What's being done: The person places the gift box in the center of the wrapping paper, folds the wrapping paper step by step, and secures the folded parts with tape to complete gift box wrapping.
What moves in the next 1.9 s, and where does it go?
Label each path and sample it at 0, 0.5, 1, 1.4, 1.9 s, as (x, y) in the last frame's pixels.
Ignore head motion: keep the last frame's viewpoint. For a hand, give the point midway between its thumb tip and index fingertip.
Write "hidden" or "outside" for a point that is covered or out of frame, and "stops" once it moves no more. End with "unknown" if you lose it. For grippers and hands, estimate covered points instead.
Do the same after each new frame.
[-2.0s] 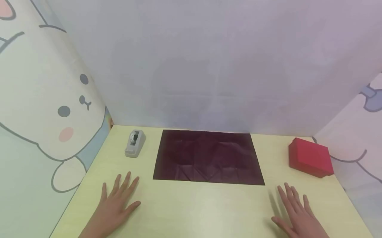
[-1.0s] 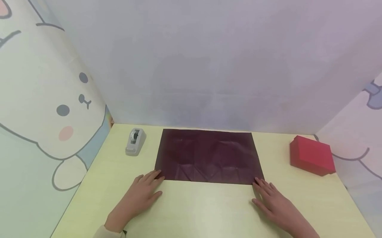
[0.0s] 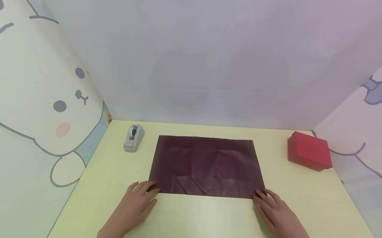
left hand: (157, 198) (167, 186) (166, 192) stops
right hand: (254, 205) (247, 191) (249, 198) (263, 184) (290, 173)

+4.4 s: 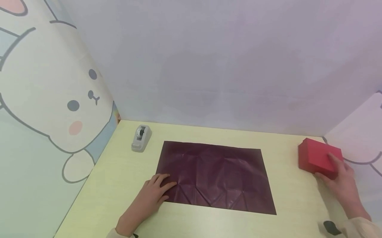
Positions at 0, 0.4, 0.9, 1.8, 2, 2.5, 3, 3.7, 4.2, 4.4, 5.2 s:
red gift box: (320, 157) (320, 157) (314, 158) (280, 161) (272, 162) (254, 165) (234, 167) (217, 168) (213, 168) stops
left hand: (171, 193) (171, 193) (171, 193) (170, 193) (170, 193) (170, 193) (171, 192) (170, 193) (170, 192) (170, 192) (197, 180)
right hand: (330, 165) (329, 165) (322, 166) (286, 171) (278, 173) (259, 176) (237, 178) (219, 178) (214, 179) stops

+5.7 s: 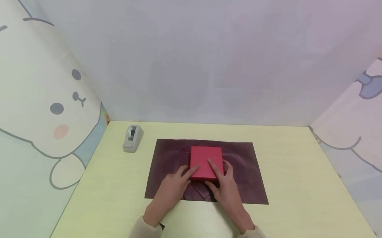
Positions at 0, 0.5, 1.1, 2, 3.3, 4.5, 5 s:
pink and purple wrapping paper: (205, 171) (205, 171) (205, 171) (205, 170) (200, 168) (189, 167) (190, 168)
left hand: (194, 177) (197, 177) (198, 177) (198, 176) (199, 175) (199, 173) (194, 163)
right hand: (208, 174) (245, 176) (259, 182) (261, 181) (234, 171) (211, 173) (205, 177)

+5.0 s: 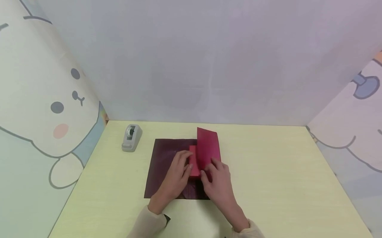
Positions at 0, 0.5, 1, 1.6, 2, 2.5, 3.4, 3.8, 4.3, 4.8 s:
right hand: (204, 175) (202, 177) (216, 166) (215, 164) (214, 164) (214, 165) (214, 163) (214, 163) (213, 163) (211, 165)

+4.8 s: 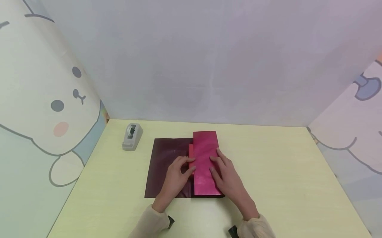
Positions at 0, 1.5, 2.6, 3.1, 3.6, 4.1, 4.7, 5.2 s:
pink and purple wrapping paper: (188, 166) (189, 165) (201, 163) stops
left hand: (196, 166) (153, 169) (183, 162) (190, 161) (194, 160) (197, 168) (195, 163) (191, 150)
right hand: (211, 165) (211, 165) (211, 165) (212, 163) (216, 163) stops

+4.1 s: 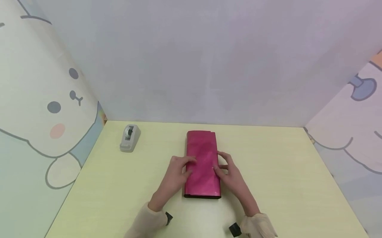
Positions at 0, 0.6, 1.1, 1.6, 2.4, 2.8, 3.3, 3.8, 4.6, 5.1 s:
left hand: (195, 168) (192, 164) (189, 151) (190, 149) (193, 146) (201, 166) (201, 169) (190, 159) (123, 143) (131, 145)

